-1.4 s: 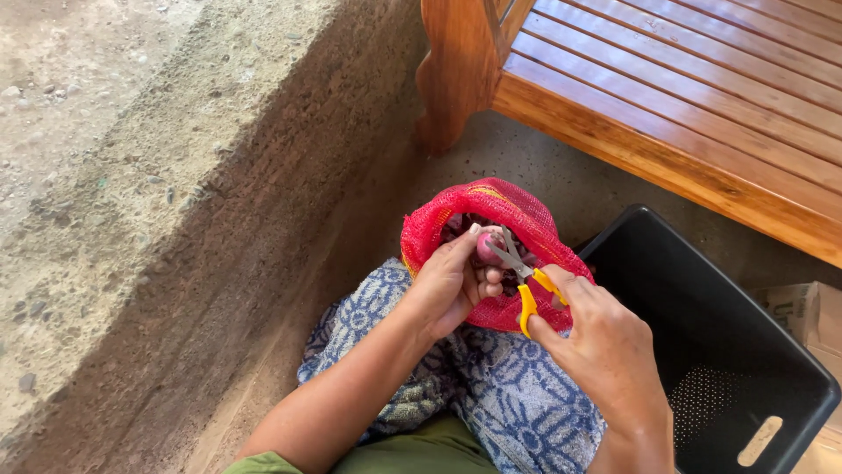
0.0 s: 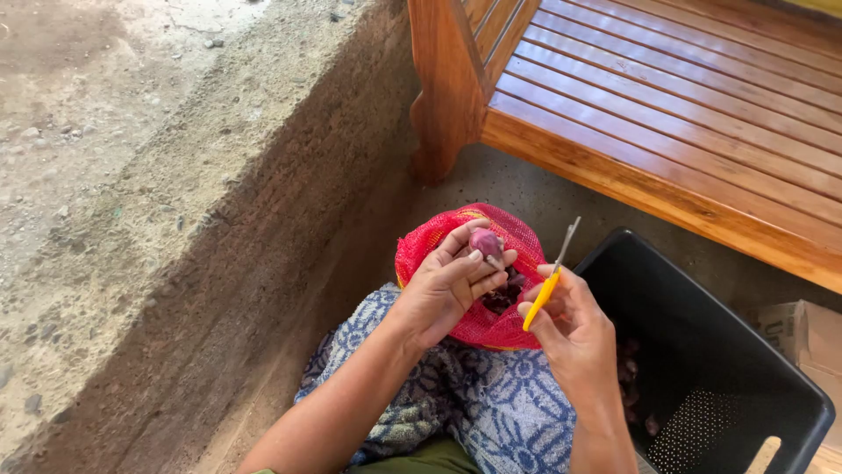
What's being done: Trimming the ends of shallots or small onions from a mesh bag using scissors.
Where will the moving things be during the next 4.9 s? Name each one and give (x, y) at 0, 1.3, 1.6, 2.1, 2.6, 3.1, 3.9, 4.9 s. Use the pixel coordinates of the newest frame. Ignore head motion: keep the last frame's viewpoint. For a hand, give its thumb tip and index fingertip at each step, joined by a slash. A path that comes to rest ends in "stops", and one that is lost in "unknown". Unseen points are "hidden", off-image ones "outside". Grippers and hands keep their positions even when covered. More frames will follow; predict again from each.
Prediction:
yellow-handled scissors: (553, 275) (530, 268) (513, 279) (511, 288) (511, 288) (526, 285) (506, 285) (511, 277)
large purple shallot: (485, 245) (480, 256) (480, 260) (484, 267) (486, 268) (474, 253) (471, 238) (473, 242)
left hand: (478, 252)/(485, 223) (498, 275)/(487, 240) (493, 277)/(484, 244) (489, 276)/(494, 248) (490, 278)/(495, 249) (480, 263)/(481, 235) (458, 241)/(471, 227) (462, 246)/(477, 225)
right hand: (523, 307)/(540, 269) (520, 309)/(548, 264) (504, 319)/(515, 279) (507, 320)/(496, 293) (502, 322)/(494, 298) (510, 324)/(509, 291) (500, 329)/(527, 278) (502, 320)/(527, 273)

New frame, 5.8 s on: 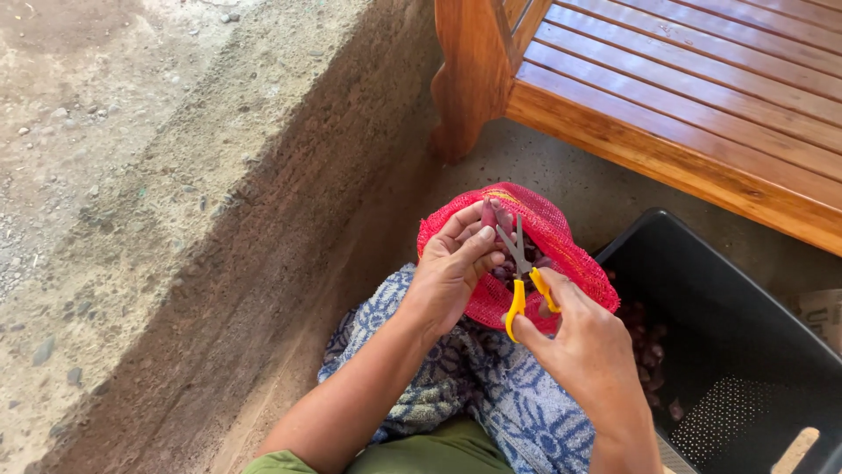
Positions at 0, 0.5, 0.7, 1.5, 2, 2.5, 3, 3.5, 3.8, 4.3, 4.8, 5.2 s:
yellow-handled scissors: (525, 271) (540, 267) (530, 274) (532, 269) (560, 268) (560, 270) (531, 283) (520, 290) (547, 278) (551, 275) (605, 263) (581, 228)
large purple shallot: (495, 220) (498, 225) (491, 218) (499, 221) (501, 223) (492, 224) (490, 219) (481, 217) (480, 223) (481, 223) (502, 235) (526, 262)
left hand: (486, 229)/(492, 207) (490, 230)/(494, 201) (485, 226)/(490, 206) (492, 234)/(494, 205) (488, 227)/(497, 205) (490, 238)/(489, 200) (477, 229)/(490, 187) (467, 227)/(481, 183) (464, 224)/(490, 192) (466, 214)/(494, 201) (502, 251)/(508, 207) (516, 267)/(538, 232)
right hand: (513, 317)/(542, 272) (536, 307)/(553, 267) (525, 319)/(551, 270) (521, 316)/(550, 271) (541, 311)/(545, 279) (555, 321)/(575, 275) (533, 327)/(554, 275) (534, 324)/(546, 280) (548, 319)/(566, 275) (550, 318)/(569, 274) (564, 283)/(578, 259) (547, 254)/(558, 224)

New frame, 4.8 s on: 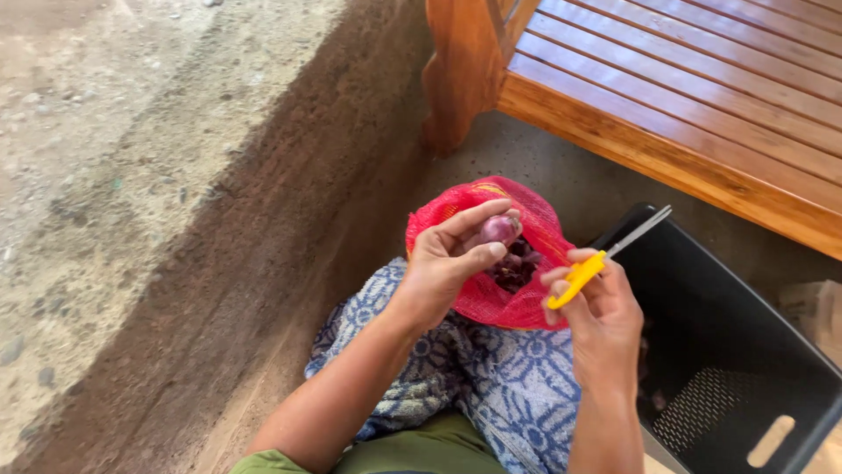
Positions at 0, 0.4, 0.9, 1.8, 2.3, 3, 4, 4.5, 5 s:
yellow-handled scissors: (600, 259) (576, 224) (604, 269) (639, 363) (717, 334) (594, 246) (603, 243) (660, 238) (658, 244)
large purple shallot: (497, 230) (522, 259) (545, 270) hidden hidden hidden hidden hidden hidden
left hand: (498, 247)/(503, 203) (511, 263)/(534, 228) (507, 257)/(517, 239) (493, 244)/(513, 231) (507, 237)/(517, 233) (523, 225)/(530, 212) (511, 236)/(497, 229) (516, 265)/(517, 250) (511, 331)/(533, 296)
right hand: (559, 279)/(572, 255) (543, 250)/(553, 220) (554, 288)/(574, 252) (643, 384)/(645, 367) (676, 382)/(662, 329) (569, 281)/(572, 252) (571, 285)/(581, 250) (622, 271)/(630, 240) (621, 282)/(630, 247)

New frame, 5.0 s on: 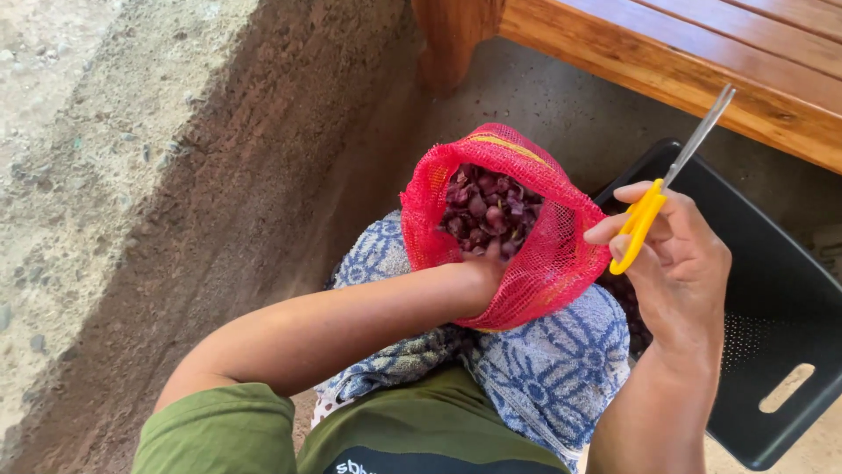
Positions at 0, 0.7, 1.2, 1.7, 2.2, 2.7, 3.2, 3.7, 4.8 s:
yellow-handled scissors: (658, 191) (644, 204) (638, 210) (618, 214) (557, 208) (588, 223) (527, 246) (528, 246) (534, 247)
slender pale shallot: hidden hidden hidden hidden hidden (493, 225) (486, 218) (484, 222) (479, 215)
left hand: (508, 290)/(532, 254) (514, 232)/(503, 200) (485, 199)/(488, 187) (504, 275)/(501, 257) (528, 195)/(532, 182) (484, 224)/(494, 207) (473, 218)/(491, 192) (473, 218)/(496, 199) (476, 230)/(483, 196)
right hand: (611, 236)/(626, 196) (605, 247)/(617, 210) (598, 255)/(611, 215) (588, 250)/(605, 211) (538, 248)/(537, 217) (559, 271)/(574, 221) (526, 300)/(554, 237) (524, 300)/(554, 232) (541, 284)/(554, 239)

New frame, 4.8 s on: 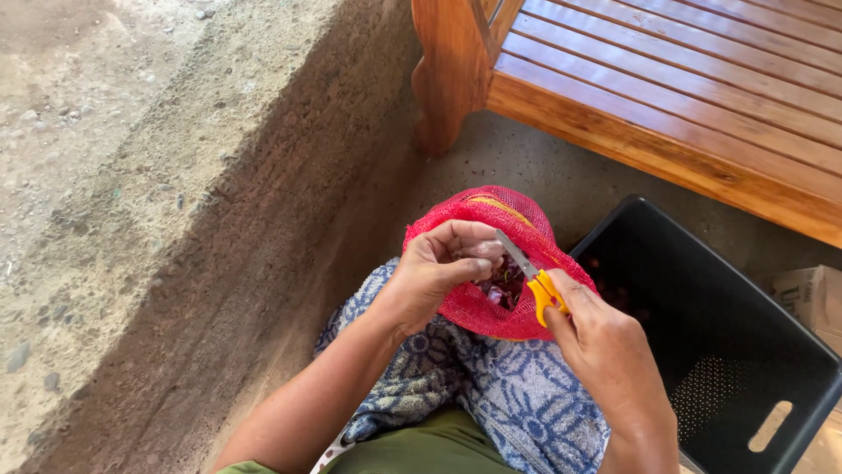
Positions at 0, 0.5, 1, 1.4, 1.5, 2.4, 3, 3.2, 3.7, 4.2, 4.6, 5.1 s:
yellow-handled scissors: (535, 278) (535, 277) (534, 279) (531, 279) (531, 280) (536, 276) (529, 285) (510, 282) (509, 281) (509, 278) (509, 287) (511, 280)
slender pale shallot: (488, 252) (489, 248) (491, 252) (489, 249) (489, 249) (486, 247) (482, 211) (483, 215) (484, 263) (474, 262) (471, 271) (467, 259)
left hand: (486, 263)/(490, 235) (484, 255)/(492, 228) (483, 250)/(491, 231) (485, 260)/(492, 231) (484, 261)/(492, 231) (480, 258)/(483, 233) (471, 214)/(482, 188) (469, 218)/(483, 201) (472, 249)/(490, 245) (464, 236)/(485, 252) (465, 242)/(480, 263) (461, 234)/(477, 244)
right hand: (544, 310)/(551, 271) (541, 314)/(552, 272) (542, 317)/(552, 274) (534, 323)/(550, 272) (535, 321)/(551, 273) (541, 311)/(549, 272) (518, 332)/(519, 282) (500, 334)/(509, 290) (500, 331)/(510, 288) (505, 327)/(510, 285) (512, 333)/(509, 294) (508, 333)/(524, 283)

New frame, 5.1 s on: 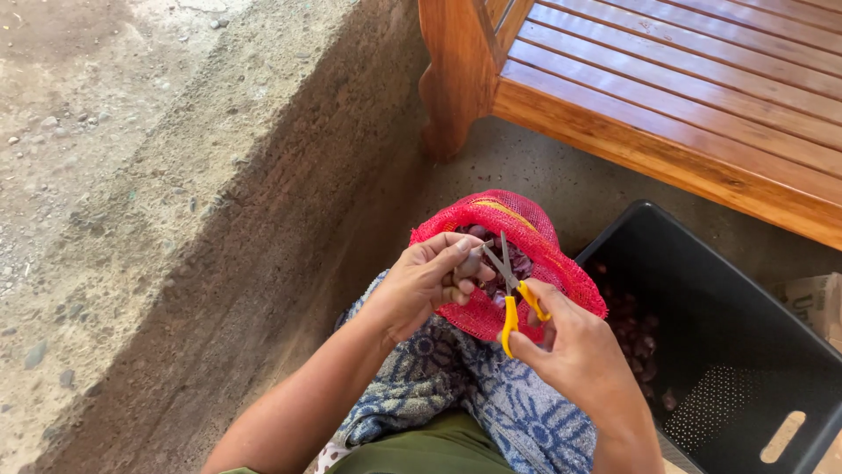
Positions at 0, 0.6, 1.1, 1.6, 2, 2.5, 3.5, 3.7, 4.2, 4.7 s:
yellow-handled scissors: (513, 286) (584, 249) (697, 274) (708, 315) (703, 325) (652, 297) (521, 279) stops
slender pale shallot: (468, 265) (515, 263) (628, 270) (676, 332) hidden hidden hidden hidden hidden hidden
left hand: (462, 240)/(478, 250) (522, 271)/(524, 252) (624, 269)/(622, 265) (491, 280)/(489, 276) (470, 252)/(468, 253) (489, 263)/(499, 247) (478, 247)/(490, 231) (478, 249)/(490, 231) (478, 260)/(488, 236) (476, 260)/(485, 236)
right hand: (510, 339)/(526, 289) (540, 279)/(561, 247) (623, 275)/(664, 259) (696, 330)/(715, 316) (683, 337)/(695, 332) (633, 341)/(632, 294) (517, 326)/(542, 277) (520, 323)/(545, 275) (526, 319)/(543, 277) (521, 325)/(541, 280)

